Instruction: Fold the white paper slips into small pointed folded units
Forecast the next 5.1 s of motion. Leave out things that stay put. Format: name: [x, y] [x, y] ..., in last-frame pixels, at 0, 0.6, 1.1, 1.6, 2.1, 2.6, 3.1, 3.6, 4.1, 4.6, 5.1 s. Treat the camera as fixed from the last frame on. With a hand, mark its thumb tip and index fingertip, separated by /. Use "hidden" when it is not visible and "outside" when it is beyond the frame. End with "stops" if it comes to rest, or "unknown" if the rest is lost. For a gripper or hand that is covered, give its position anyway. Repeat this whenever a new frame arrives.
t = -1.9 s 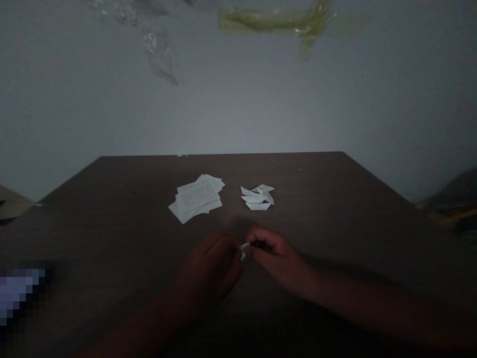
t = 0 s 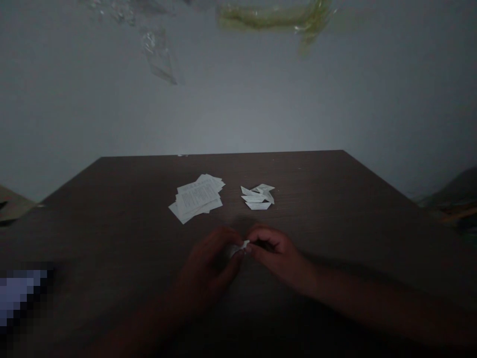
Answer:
small folded white paper slip: [241, 248] [245, 247] [242, 247] [239, 254] [239, 242] [240, 241] [247, 243] [245, 239] [241, 238] [240, 243] [240, 252]
left hand: [238, 249]/[244, 248] [237, 256]/[246, 257] [237, 249]/[241, 254] [232, 245]/[236, 246] [233, 247]/[241, 238] [226, 257]/[239, 260] [228, 261]/[257, 253] [226, 263]/[255, 251] [239, 248]/[244, 242] [237, 248]/[245, 241] [244, 248]/[244, 259]
right hand: [242, 246]/[247, 254] [244, 247]/[249, 251] [243, 247]/[244, 252] [242, 248]/[246, 253] [245, 242]/[246, 250] [251, 234]/[247, 229] [246, 245]/[246, 230] [249, 237]/[249, 231] [253, 238]/[250, 240] [245, 253]/[240, 239] [243, 250]/[240, 254]

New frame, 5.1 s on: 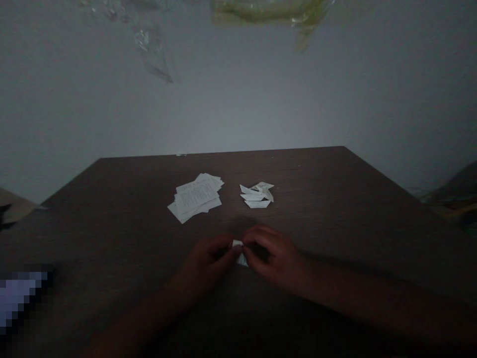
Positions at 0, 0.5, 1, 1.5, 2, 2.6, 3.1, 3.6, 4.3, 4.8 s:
small folded white paper slip: [239, 251] [239, 252] [239, 252] [238, 253] [237, 249] [242, 245] [243, 248] [242, 246] [242, 242] [244, 242]
left hand: [243, 247]/[243, 258] [242, 244]/[240, 257] [238, 245]/[238, 254] [237, 249]/[235, 256] [235, 246]/[235, 256] [229, 246]/[233, 244] [230, 256]/[247, 244] [232, 245]/[234, 233] unknown
right hand: [242, 249]/[239, 252] [244, 251]/[236, 255] [243, 252]/[234, 254] [242, 254]/[236, 255] [240, 254]/[236, 253] [244, 241]/[246, 245] [246, 244]/[246, 248] [244, 247]/[242, 249] [242, 251]/[241, 237] [241, 244]/[239, 235]

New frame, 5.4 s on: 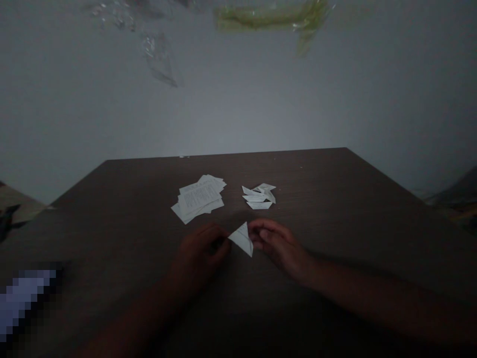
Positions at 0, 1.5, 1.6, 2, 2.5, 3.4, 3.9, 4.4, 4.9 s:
small folded white paper slip: [242, 239] [240, 240] [241, 241] [241, 237] [242, 240] [240, 240] [240, 247] [242, 255] [245, 258]
left hand: [226, 240]/[229, 246] [241, 242]/[241, 235] [241, 242]/[241, 237] [240, 246]/[240, 238] [236, 240]/[236, 230] [234, 234]/[228, 248] [230, 242]/[224, 251] [237, 246]/[230, 259] [234, 251]/[236, 256]
right hand: [253, 236]/[246, 233] [249, 243]/[242, 240] [247, 243]/[243, 242] [240, 252]/[245, 240] [243, 251]/[248, 231] [241, 238]/[251, 238] [239, 248]/[248, 239] [240, 250]/[244, 249] [246, 251]/[246, 254]

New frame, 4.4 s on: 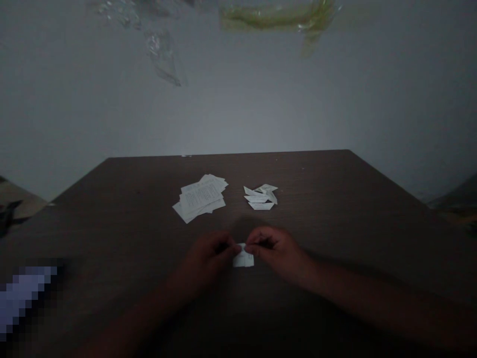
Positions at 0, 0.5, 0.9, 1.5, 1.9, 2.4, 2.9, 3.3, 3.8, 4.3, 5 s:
small folded white paper slip: [243, 256] [245, 258] [244, 262] [245, 264] [246, 261] [247, 248] [245, 241] stops
left hand: [239, 246]/[232, 259] [235, 251]/[237, 256] [229, 259]/[240, 261] [236, 267]/[244, 262] [234, 259]/[243, 266] [237, 246]/[242, 249] [232, 242]/[232, 243] [237, 249]/[241, 249] [237, 246]/[234, 251] [239, 243]/[229, 249] unknown
right hand: [241, 250]/[245, 249] [247, 251]/[246, 254] [250, 266]/[245, 267] [250, 273]/[244, 274] [247, 265]/[245, 265] [247, 248]/[245, 252] [250, 238]/[251, 241] [248, 248]/[243, 247] [248, 242]/[248, 244] [248, 242]/[256, 245] [247, 240]/[258, 243]

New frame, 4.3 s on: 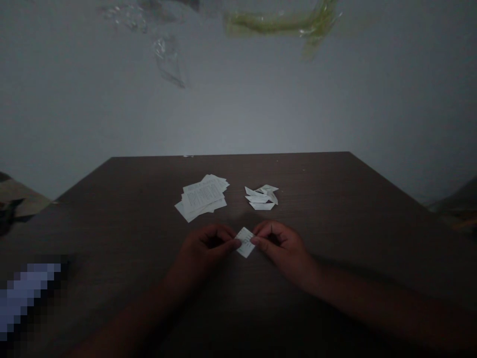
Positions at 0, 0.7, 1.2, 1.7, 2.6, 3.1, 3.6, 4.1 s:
small folded white paper slip: [245, 242] [246, 241] [246, 240] [244, 241] [241, 251] stops
right hand: [249, 241]/[257, 244] [248, 238]/[259, 242] [249, 237]/[265, 236] [248, 238]/[265, 237] [244, 249]/[256, 245] [243, 252]/[261, 245] [242, 257]/[251, 255] [248, 259]/[246, 263]

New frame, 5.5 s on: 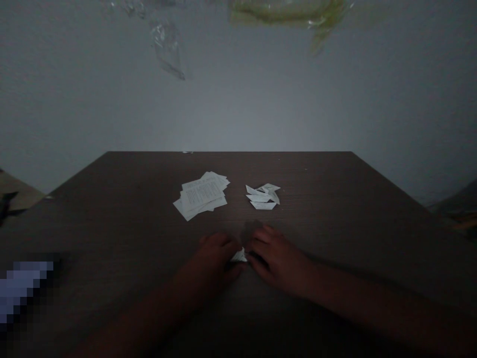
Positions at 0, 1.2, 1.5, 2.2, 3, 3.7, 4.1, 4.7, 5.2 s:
small folded white paper slip: [241, 256] [247, 247] [247, 250] [253, 253] [246, 253] [245, 249] [240, 252] [242, 248] [243, 257]
left hand: [234, 262]/[240, 261] [232, 250]/[246, 248] unknown
right hand: [248, 258]/[248, 259] [249, 253]/[244, 250] [248, 251]/[245, 253] [247, 255]/[248, 260] [248, 254]/[251, 257] [251, 244]/[252, 252] [249, 252]/[250, 258] [250, 247]/[250, 254] [249, 259]/[247, 271]

